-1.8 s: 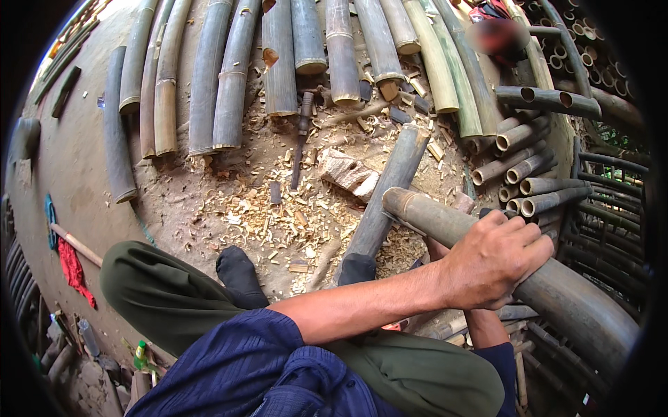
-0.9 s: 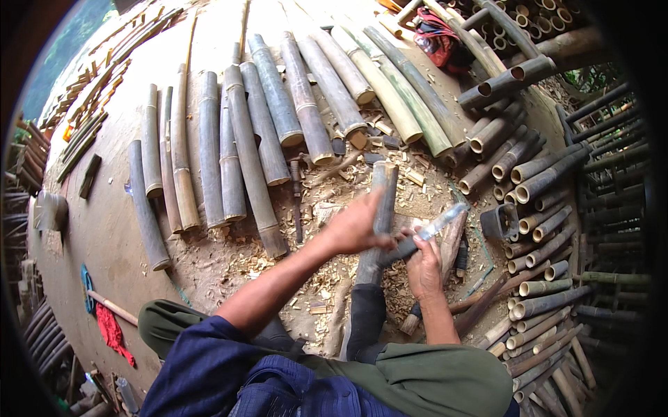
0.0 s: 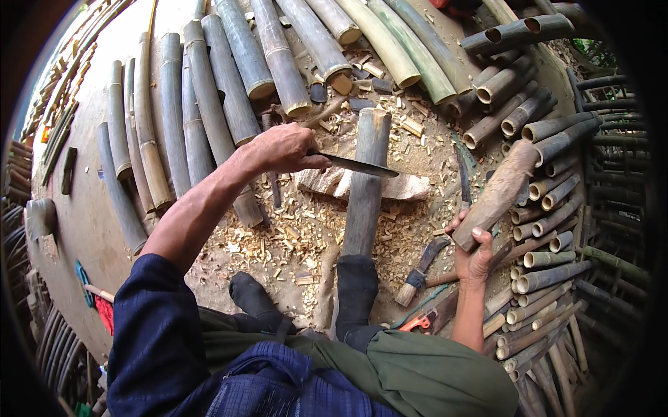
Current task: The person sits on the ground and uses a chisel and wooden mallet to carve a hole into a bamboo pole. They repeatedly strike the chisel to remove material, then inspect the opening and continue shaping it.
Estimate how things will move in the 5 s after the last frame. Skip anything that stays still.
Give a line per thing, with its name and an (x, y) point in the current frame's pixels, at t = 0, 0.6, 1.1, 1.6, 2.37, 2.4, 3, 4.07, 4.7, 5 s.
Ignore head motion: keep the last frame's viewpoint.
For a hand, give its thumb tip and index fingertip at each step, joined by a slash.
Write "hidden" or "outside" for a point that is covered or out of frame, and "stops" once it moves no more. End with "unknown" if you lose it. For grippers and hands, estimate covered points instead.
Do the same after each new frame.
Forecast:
straight knife with dark handle: (339, 162) (341, 162) (346, 163) (345, 165) (335, 167) (343, 167) (368, 140) (326, 210) (326, 205) (328, 203)
wooden club mallet: (497, 194) (484, 164) (405, 154) (414, 135) (548, 49) (523, 76) (515, 179) (376, 252) (370, 302) (376, 298)
left hand: (327, 165)/(299, 159) (328, 166)/(302, 159) (330, 168)/(304, 160) (327, 171)/(304, 163) (321, 175)/(296, 166) (322, 177)/(297, 168) (333, 134)/(322, 129) (292, 204)/(291, 206) (291, 200)/(291, 201) (294, 198)/(292, 200)
right hand: (481, 223)/(467, 211) (472, 228)/(472, 189) (427, 196)/(437, 165) (433, 179)/(441, 141) (485, 132)/(510, 99) (447, 162)/(467, 128) (499, 217)/(487, 202) (418, 255)/(412, 227) (401, 238)/(398, 233) (402, 240)/(399, 235)

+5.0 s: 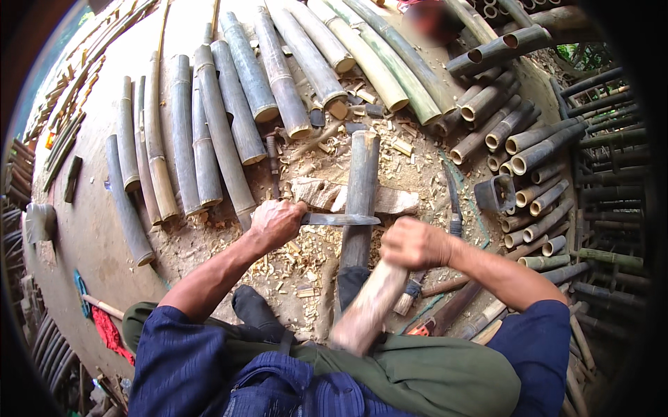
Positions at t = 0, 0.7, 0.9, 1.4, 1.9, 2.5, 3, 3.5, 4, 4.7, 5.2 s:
straight knife with dark handle: (325, 219) (322, 216) (327, 214) (323, 209) (339, 170) (333, 183) (332, 182) (329, 182) (331, 184) (329, 187) (330, 193)
wooden club mallet: (374, 299) (366, 229) (369, 299) (364, 222) (454, 168) (439, 173) (433, 175) (416, 118) (441, 99) (384, 132) (412, 126)
left hand: (294, 214)/(291, 217) (294, 211)/(291, 211) (294, 213)/(292, 212) (298, 212)/(299, 201) (325, 178)/(303, 178) (321, 186)/(298, 183) (320, 187)/(294, 184) (318, 188)/(293, 185) (320, 189)/(295, 185) (318, 194)/(294, 187) (317, 198)/(295, 193)
right hand: (395, 247)/(391, 242) (392, 222)/(389, 217) (389, 243)/(385, 239) (409, 216)/(397, 197) (443, 210)/(447, 191) (434, 218)/(438, 195) (428, 220)/(435, 191) (408, 183)/(424, 146) (400, 168)/(418, 134) (406, 179)/(410, 148) (416, 177)/(425, 149)

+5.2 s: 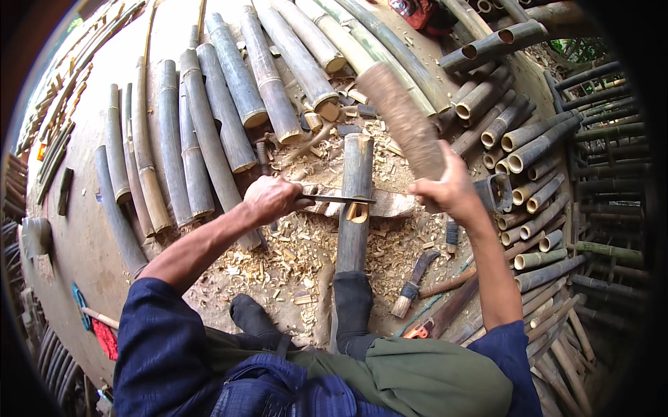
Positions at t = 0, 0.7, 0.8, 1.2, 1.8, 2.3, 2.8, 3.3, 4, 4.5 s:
straight knife with dark handle: (324, 198) (322, 226) (320, 227) (318, 223) (319, 216) (322, 217) (302, 208) (312, 188) (310, 194) (310, 214)
wooden club mallet: (408, 129) (425, 175) (415, 178) (374, 235) (369, 227) (369, 284) (363, 217) (412, 167) (355, 187) (368, 187)
left hand: (310, 204)/(288, 199) (297, 237)/(295, 218) (295, 233)/(292, 221) (288, 220)/(285, 220) (287, 217)/(285, 215) (289, 212)/(285, 213) (294, 205)/(294, 203) (306, 196)/(278, 192) (303, 198)/(278, 194) (304, 218)/(274, 212)
right hand: (413, 184)/(422, 153) (425, 218)/(426, 192) (417, 222)/(422, 191) (404, 224)/(396, 212) (401, 219)/(398, 213) (392, 232)/(385, 223) (407, 215)/(402, 193) (418, 211)/(428, 181) (376, 223)/(386, 187) (385, 221)/(390, 190)

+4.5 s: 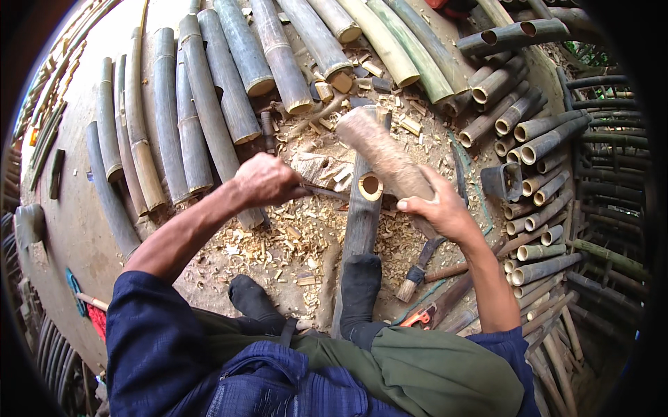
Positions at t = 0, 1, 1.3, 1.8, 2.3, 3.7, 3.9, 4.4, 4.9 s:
straight knife with dark handle: (326, 193) (347, 171) (344, 175) (345, 175) (315, 193) (476, 230) (463, 241) stops
wooden club mallet: (390, 167) (448, 186) (448, 182) (422, 206) (401, 206) (426, 155) stops
curved carving knife with wrapped handle: (419, 270) (419, 270) (419, 270) (419, 270) (419, 270) (419, 270) (423, 272) (475, 262) (517, 201)
left hand: (313, 195)/(281, 188) (326, 177)/(303, 173) (324, 179)/(302, 175) (326, 178)/(298, 172) (288, 202)/(285, 183) (365, 345)/(402, 308) outside unknown
right hand: (404, 204)/(408, 171) (439, 229)/(454, 202) (443, 225)/(459, 198) (432, 240)/(444, 213) (422, 240)/(437, 207) (454, 242)/(472, 240) (415, 259)/(430, 258) (471, 253)/(460, 252) (522, 192)/(516, 197)

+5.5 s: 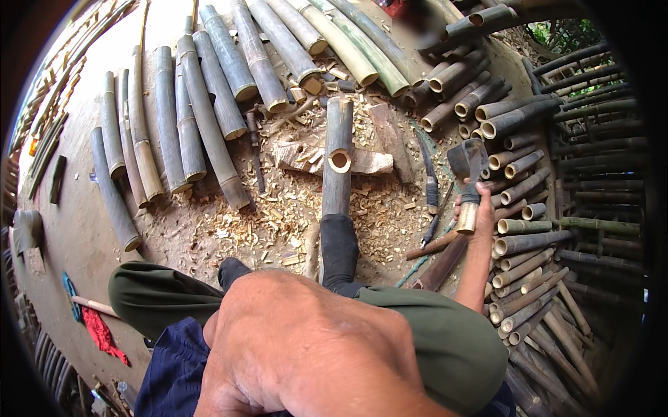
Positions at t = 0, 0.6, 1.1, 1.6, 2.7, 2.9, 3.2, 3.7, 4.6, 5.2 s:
curved carving knife with wrapped handle: (472, 188) (363, 173) (361, 145) (358, 115) (314, 145) (312, 174) (325, 175) (339, 187) (446, 183) (311, 184)
left hand: outside (393, 236)/(428, 200) (387, 180)/(411, 151) (383, 161)/(368, 109) (280, 176)/(277, 173) (285, 222)/(282, 213) (313, 237)/(303, 226) (335, 249)/(316, 235) (414, 235)/(402, 224) (308, 240)/(295, 236)
right hand: (481, 185)/(466, 181) (374, 197)/(369, 193) (377, 184)/(378, 174) (377, 163)/(371, 152) (330, 176)/(308, 180) (330, 183)/(315, 195) (337, 183)/(326, 195) (339, 189)/(331, 203) (454, 208)/(446, 211) (317, 184)/(311, 195)

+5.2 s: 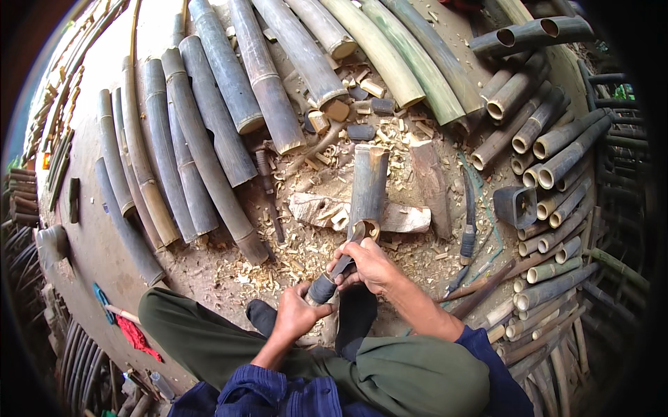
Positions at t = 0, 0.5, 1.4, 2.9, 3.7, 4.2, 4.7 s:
curved carving knife with wrapped handle: (330, 279) (322, 276) (340, 239) (335, 261) (330, 271) (366, 289) (312, 248)
left hand: (329, 308)/(317, 295) (311, 299)/(303, 283) (303, 238)/(304, 232) (292, 267)/(290, 259) (294, 287)/(292, 277) (359, 318)/(345, 306) (285, 266)/(285, 252)
right hand: (342, 246)/(335, 256) (339, 245)/(331, 247) (361, 232)/(351, 227) (354, 244)/(332, 249) (356, 251)/(337, 259) (367, 254)/(362, 270) (342, 235)/(327, 236)

